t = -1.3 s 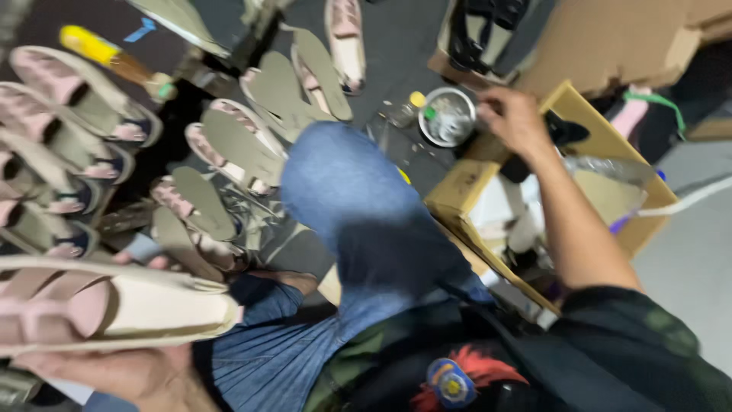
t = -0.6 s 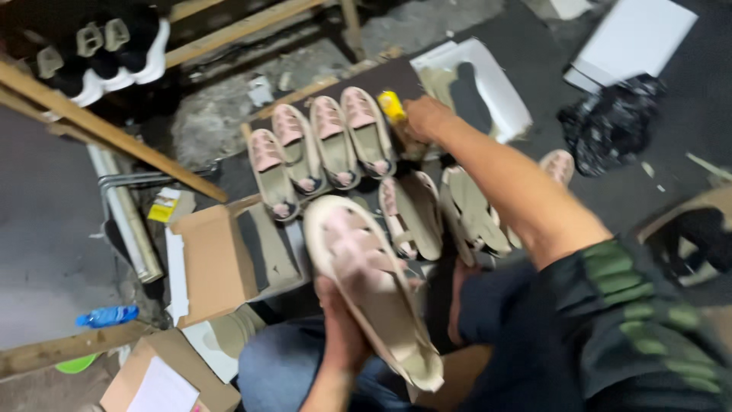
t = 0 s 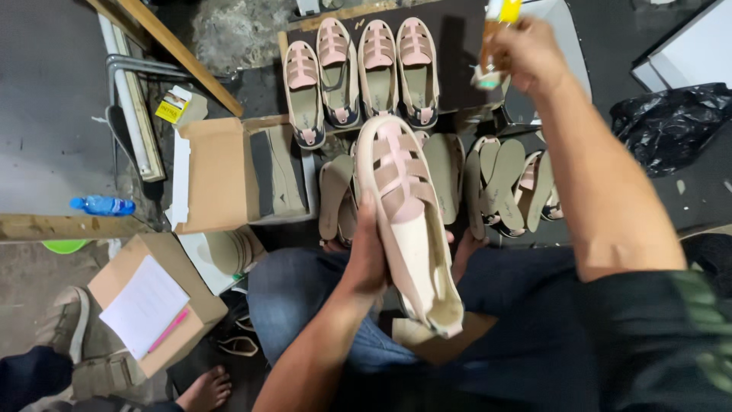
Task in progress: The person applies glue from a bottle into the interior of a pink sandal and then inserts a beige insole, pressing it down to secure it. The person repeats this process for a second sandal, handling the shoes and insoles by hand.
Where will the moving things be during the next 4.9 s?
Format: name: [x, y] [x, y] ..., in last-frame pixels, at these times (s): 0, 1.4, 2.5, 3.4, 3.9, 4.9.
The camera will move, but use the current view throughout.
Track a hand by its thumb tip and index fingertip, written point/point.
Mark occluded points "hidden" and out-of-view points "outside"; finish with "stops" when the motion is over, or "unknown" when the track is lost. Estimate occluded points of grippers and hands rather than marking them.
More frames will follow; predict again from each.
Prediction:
pink sandal: [406, 217] [408, 217] [423, 220] [421, 220] [419, 221] [416, 225]
glue bottle with yellow label: [499, 34] [521, 275] [524, 300] [549, 309] [527, 278] [549, 336]
left hand: [366, 200]/[438, 215] [373, 228]/[417, 193] [386, 201]/[429, 190] [381, 206]/[432, 193] [381, 205]/[427, 199] [375, 212]/[436, 201]
right hand: [486, 44]/[492, 32] [506, 258]/[466, 241] [467, 269]/[490, 238] [467, 258]/[489, 251] [451, 258]/[484, 232] [458, 298]/[482, 278]

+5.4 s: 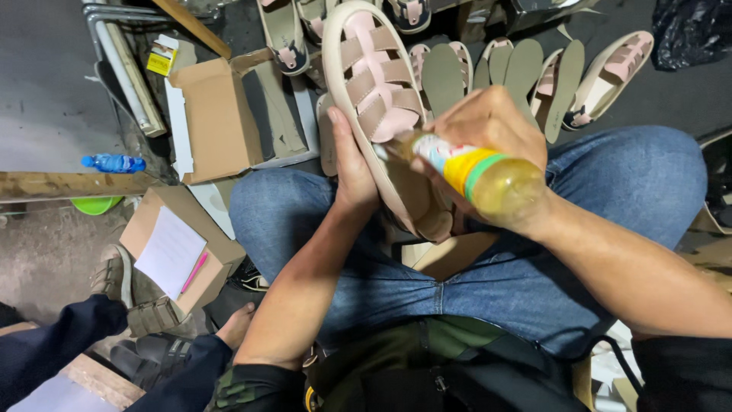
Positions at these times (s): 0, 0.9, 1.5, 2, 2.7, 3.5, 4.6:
pink sandal: [383, 118] [362, 115] [376, 122] [393, 127] [337, 106] [341, 109] [387, 118]
glue bottle with yellow label: [467, 169] [469, 168] [467, 108] [481, 122] [446, 211] [444, 232] [466, 193]
left hand: [331, 119]/[387, 85] [305, 120]/[403, 110] [323, 131]/[359, 98] [346, 115]/[406, 97] [297, 120]/[391, 91] [297, 120]/[384, 91] [319, 105]/[403, 85]
right hand: [417, 169]/[442, 145] [414, 170]/[435, 148] [416, 118]/[460, 111] [425, 132]/[454, 112] [407, 223]/[419, 203] [414, 236]/[414, 215] [429, 194]/[445, 168]

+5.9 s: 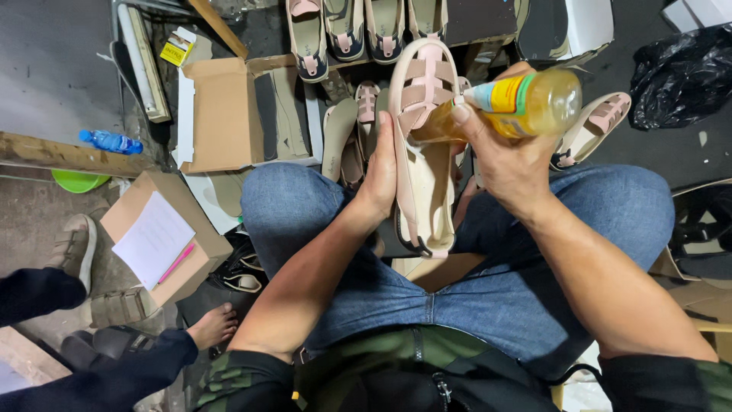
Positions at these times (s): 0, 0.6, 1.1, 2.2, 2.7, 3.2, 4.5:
pink sandal: [426, 143] [411, 126] [383, 112] [408, 129] [374, 107] [425, 141] [371, 113]
glue bottle with yellow label: [503, 105] [496, 147] [479, 183] [489, 177] [460, 196] [489, 172] [567, 21]
left hand: [384, 119]/[452, 135] [360, 117]/[397, 94] [330, 118]/[367, 93] [362, 113]/[398, 108] [326, 112]/[363, 86] [386, 114]/[449, 127] [316, 114]/[394, 100]
right hand: [460, 111]/[495, 95] [455, 146]/[476, 138] [442, 190]/[455, 175] [443, 182]/[461, 161] [423, 206]/[444, 194] [446, 166]/[477, 148] outside

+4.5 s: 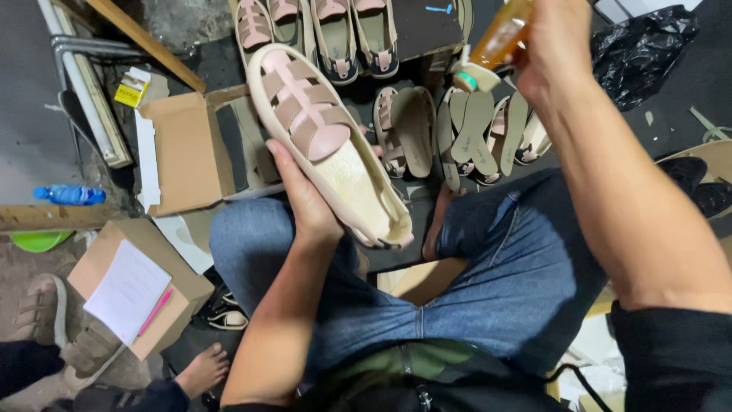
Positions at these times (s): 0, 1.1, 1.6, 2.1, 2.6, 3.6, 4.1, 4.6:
pink sandal: [327, 147] [340, 161] [348, 164] [333, 142] [313, 132] [342, 151] [334, 152] [350, 151]
glue bottle with yellow label: [501, 37] [416, 31] stops
beige insole: [514, 132] [514, 132] [509, 110] [580, 12] [395, 206] [375, 203] stops
left hand: [271, 155]/[348, 131] [291, 150]/[335, 127] [304, 149]/[352, 139] [295, 142]/[341, 123] [297, 155]/[304, 129] [308, 166]/[322, 123] [305, 170]/[316, 124] [330, 171]/[348, 131]
right hand: outside/[537, 5] [503, 74]/[506, 56] [486, 153]/[506, 147] [626, 83]/[617, 70] [494, 250]/[474, 227] [424, 245]/[410, 223] [408, 244]/[398, 234] [376, 203]/[371, 195]

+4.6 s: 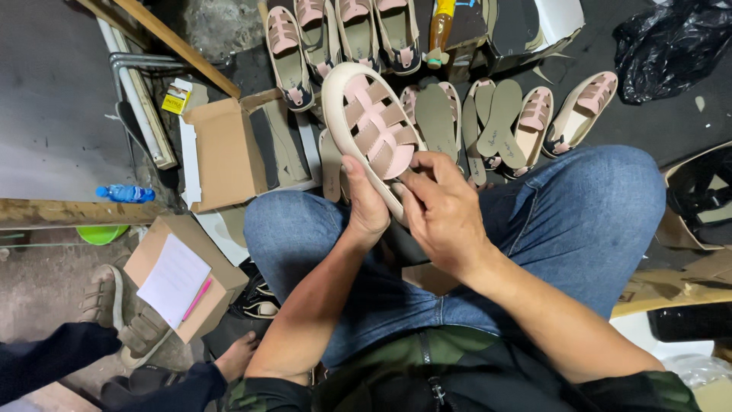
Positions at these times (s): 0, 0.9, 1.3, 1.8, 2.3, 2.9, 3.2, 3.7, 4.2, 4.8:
pink sandal: [375, 140] [384, 148] [379, 148] [394, 159] [394, 157] [384, 148] [369, 137] [352, 150] [348, 155] [444, 196]
beige insole: [398, 183] [405, 191] [398, 194] [404, 198] [401, 202] [398, 191] [403, 168] [389, 193] [386, 194] [496, 166]
left hand: [357, 158]/[374, 121] [359, 155]/[387, 120] [356, 149]/[384, 117] [364, 149]/[401, 121] [361, 145]/[399, 115] [345, 141]/[377, 108] [343, 149]/[370, 113] [330, 180]/[343, 138] [320, 183]/[364, 131] [494, 246]/[432, 158]
right hand: [400, 189]/[396, 181] [439, 193]/[433, 206] [421, 193]/[417, 185] [411, 202]/[421, 158] [394, 217]/[428, 162] [432, 197]/[445, 148] [380, 254]/[390, 197] [406, 225]/[397, 214] [448, 223]/[443, 190] [563, 132]/[507, 119]

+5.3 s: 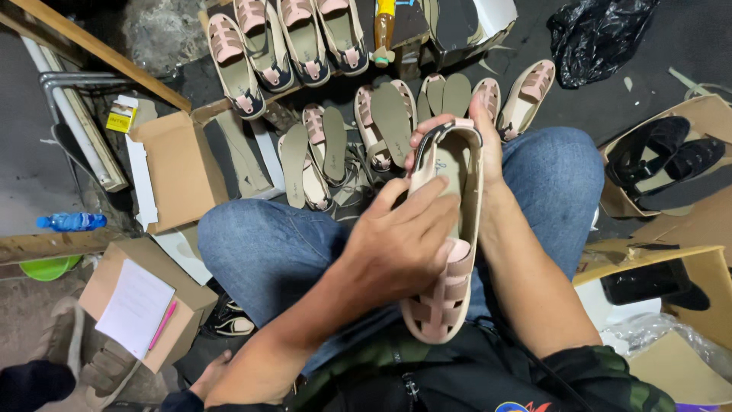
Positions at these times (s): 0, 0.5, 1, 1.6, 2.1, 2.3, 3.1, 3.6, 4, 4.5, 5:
pink sandal: [444, 229] [445, 235] [447, 211] [443, 232] [449, 204] [450, 199] [371, 122] [382, 100] [373, 116] [368, 123] [387, 143]
beige insole: [446, 177] [448, 172] [448, 183] [455, 177] [452, 195] [451, 184] [402, 133] [370, 126] hidden hidden hidden
left hand: [455, 243]/[464, 214] [485, 218]/[460, 166] [458, 258]/[453, 209] [491, 238]/[467, 182] [462, 288]/[460, 251] [489, 279]/[466, 215] [411, 178]/[422, 181] [414, 170]/[421, 127] [381, 135]/[393, 109] [381, 112]/[388, 96] [412, 137]/[411, 113]
right hand: [479, 106]/[417, 136] [469, 109]/[417, 145] [493, 98]/[441, 134] [478, 109]/[434, 146] [504, 97]/[449, 134] [499, 96]/[447, 135] [455, 126]/[415, 138] [440, 135]/[414, 129] [418, 156]/[393, 136] [406, 166]/[389, 141] [421, 145]/[404, 119]

